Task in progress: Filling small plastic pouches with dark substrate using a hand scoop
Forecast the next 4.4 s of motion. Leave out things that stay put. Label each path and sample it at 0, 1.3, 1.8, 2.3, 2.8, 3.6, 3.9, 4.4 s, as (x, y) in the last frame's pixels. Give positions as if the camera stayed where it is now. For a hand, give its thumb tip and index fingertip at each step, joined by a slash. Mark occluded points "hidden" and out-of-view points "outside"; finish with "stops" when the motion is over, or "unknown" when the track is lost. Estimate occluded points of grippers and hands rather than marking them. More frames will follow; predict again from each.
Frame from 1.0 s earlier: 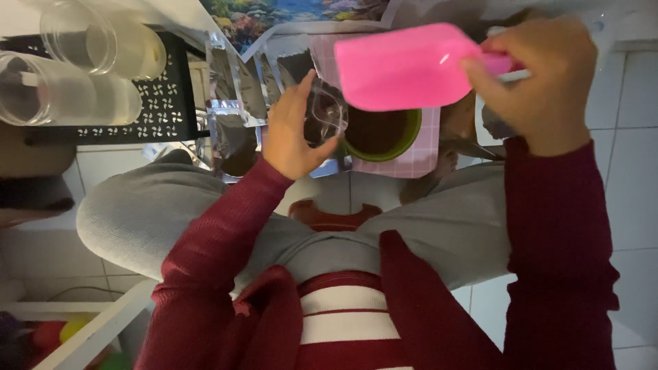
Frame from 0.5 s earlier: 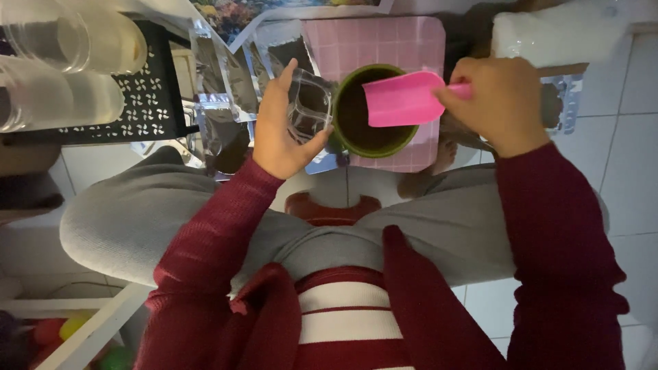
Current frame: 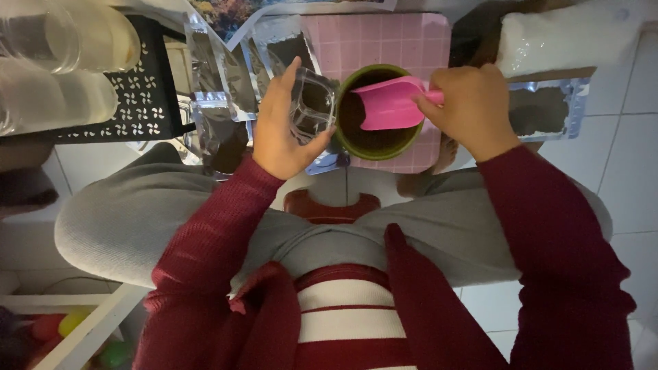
pink plastic scoop: (397, 103) (489, 107) (470, 111) (424, 159) (426, 156) (333, 214) stops
clear plastic pouch of dark substrate: (314, 105) (319, 105) (326, 111) (322, 119) (321, 113) (291, 109) (291, 95) (318, 83)
left hand: (331, 125)/(296, 61) (337, 126)/(304, 61) (338, 128)/(313, 68) (338, 133)/(313, 71) (334, 135)/(309, 72) (324, 132)/(266, 70) (320, 125)/(251, 66) (335, 118)/(319, 104)
right hand: (415, 95)/(447, 105) (518, 78)/(526, 95) (500, 69)/(512, 81) (449, 74)/(471, 90) (463, 62)/(485, 96) (353, 115)/(348, 72) (317, 135)/(310, 100) (334, 104)/(338, 86)

